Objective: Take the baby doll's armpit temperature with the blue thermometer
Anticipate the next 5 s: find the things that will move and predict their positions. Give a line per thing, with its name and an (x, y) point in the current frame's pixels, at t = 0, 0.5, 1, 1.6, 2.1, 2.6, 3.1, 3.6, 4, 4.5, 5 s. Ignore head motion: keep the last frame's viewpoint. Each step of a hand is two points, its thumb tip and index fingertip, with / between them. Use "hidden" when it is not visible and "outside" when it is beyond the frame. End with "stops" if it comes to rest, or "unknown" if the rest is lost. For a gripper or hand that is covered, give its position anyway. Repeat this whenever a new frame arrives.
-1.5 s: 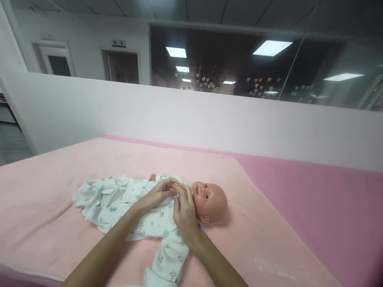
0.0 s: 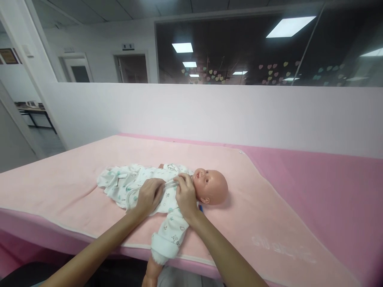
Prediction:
left hand: (162, 186)/(165, 184) (165, 187)/(169, 183) (165, 186)/(171, 180) (166, 186)/(169, 184) (164, 185)/(167, 185) (162, 185)/(165, 183) (148, 188)/(154, 183) (147, 187)/(150, 185) (146, 187)/(151, 185) (150, 188)/(154, 184) (149, 188)/(155, 186)
right hand: (182, 185)/(172, 179) (182, 184)/(171, 180) (180, 185)/(171, 180) (173, 189)/(171, 189) (173, 190)/(172, 191) (175, 184)/(172, 186) stops

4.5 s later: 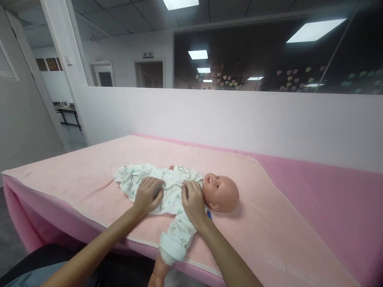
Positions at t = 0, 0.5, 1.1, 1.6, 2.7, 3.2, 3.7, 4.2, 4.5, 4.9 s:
blue-tipped thermometer: (209, 217) (209, 217) (209, 217) (209, 217) (214, 233) (204, 182) hidden hidden hidden hidden
left hand: (160, 188)/(165, 185) (160, 188)/(165, 187) (161, 188)/(168, 184) (162, 188)/(170, 184) (194, 181)/(195, 180) (184, 167)/(187, 174) (187, 169)/(186, 177) (185, 164)/(182, 171) (184, 166)/(179, 174) (184, 167)/(179, 174)
right hand: (185, 187)/(181, 187) (186, 187)/(181, 187) (185, 187)/(181, 187) (186, 187)/(181, 187) (229, 249)/(224, 250) (214, 184)/(210, 191) (182, 168)/(184, 163) (192, 171)/(191, 175) (193, 179)/(191, 184) (220, 172)/(217, 177)

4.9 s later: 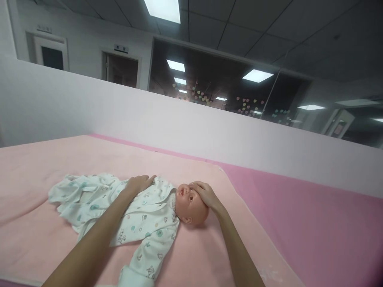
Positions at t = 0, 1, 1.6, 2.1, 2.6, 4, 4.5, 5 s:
right hand: (193, 182)/(190, 188) (203, 182)/(198, 183) (201, 183)/(194, 187) (201, 183)/(193, 187) (200, 185)/(194, 190) stops

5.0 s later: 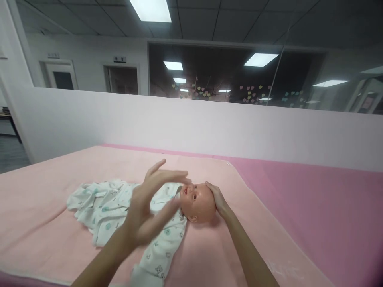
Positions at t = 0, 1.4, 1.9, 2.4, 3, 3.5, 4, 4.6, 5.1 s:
blue-tipped thermometer: hidden hidden (181, 178) (173, 179) (178, 183) (206, 227) (193, 232) (191, 228) (190, 225)
right hand: (206, 179)/(201, 187) (178, 176)/(178, 182) (198, 173)/(195, 183) (192, 178)/(193, 191) (195, 177)/(196, 193) (232, 235)/(226, 254) (199, 241)/(204, 263) (170, 200)/(158, 188) (169, 197)/(164, 190)

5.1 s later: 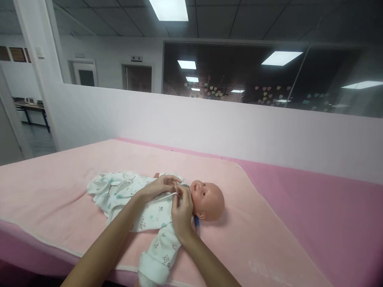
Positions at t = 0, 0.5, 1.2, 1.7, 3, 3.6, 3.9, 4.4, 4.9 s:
left hand: (177, 189)/(181, 182) (176, 189)/(179, 185) (173, 192)/(179, 187) (173, 197)/(179, 188) (175, 190)/(179, 190) (175, 191)/(179, 190) (176, 192)/(178, 190) (173, 195)/(179, 189) (168, 183)/(173, 181)
right hand: (178, 194)/(174, 187) (178, 192)/(175, 187) (177, 192)/(174, 189) (177, 193)/(174, 189) (178, 195)/(171, 192) (178, 193)/(173, 190) (179, 195)/(173, 191) (179, 194)/(173, 190) (170, 197)/(163, 189)

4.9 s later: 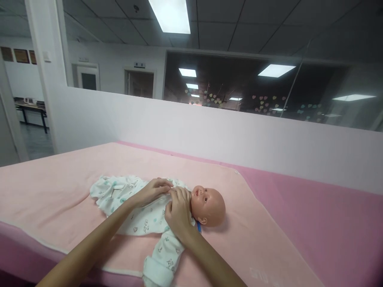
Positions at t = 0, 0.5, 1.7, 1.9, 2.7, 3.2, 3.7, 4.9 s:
left hand: (171, 187)/(175, 185) (164, 200)/(169, 195) (162, 202)/(168, 197) (163, 202)/(167, 199) (162, 203)/(166, 201) (161, 202)/(165, 196) (161, 202)/(164, 192) (158, 203)/(164, 197)
right hand: (173, 202)/(166, 193) (168, 200)/(166, 198) (172, 198)/(171, 201) (171, 198)/(171, 201) (171, 198)/(170, 201) (171, 197)/(170, 201) (171, 198)/(169, 201) (166, 205)/(163, 200)

